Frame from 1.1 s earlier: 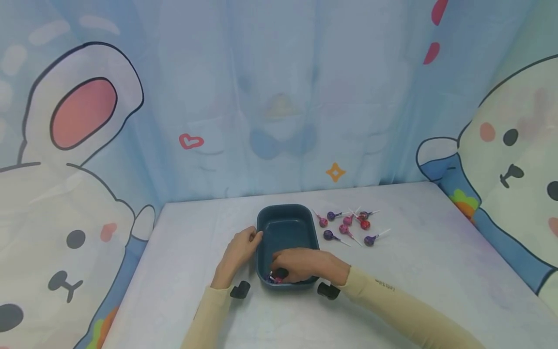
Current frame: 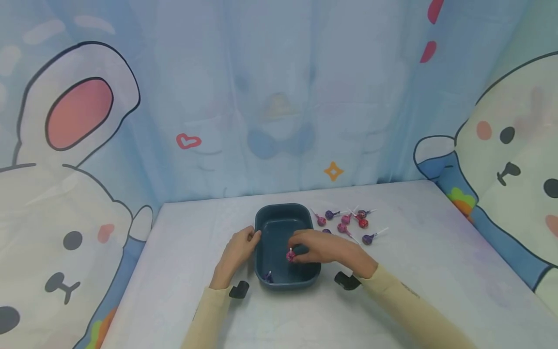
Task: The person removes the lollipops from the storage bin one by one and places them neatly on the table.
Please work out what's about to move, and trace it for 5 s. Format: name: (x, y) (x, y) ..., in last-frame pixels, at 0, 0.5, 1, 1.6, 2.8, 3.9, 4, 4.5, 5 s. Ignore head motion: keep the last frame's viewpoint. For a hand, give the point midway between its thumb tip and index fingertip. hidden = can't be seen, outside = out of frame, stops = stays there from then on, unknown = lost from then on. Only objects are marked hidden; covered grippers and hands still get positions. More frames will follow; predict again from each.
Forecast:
pink lollipop: (290, 256) (305, 242) (328, 233) (355, 220) (376, 219) stops
right hand: (305, 255) (321, 242) (344, 232) (370, 222) (390, 219) (378, 202) (375, 201) (355, 203) (333, 214)

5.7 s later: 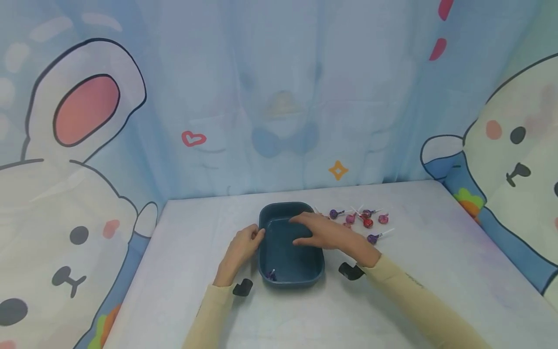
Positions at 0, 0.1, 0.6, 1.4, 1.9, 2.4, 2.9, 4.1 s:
purple lollipop: (272, 276) (272, 276) (272, 276) (273, 275) (273, 275) (272, 272) (280, 258) (333, 239)
right hand: (307, 231) (304, 234) (294, 252) (285, 271) (286, 272) (286, 269) (294, 258) (345, 240)

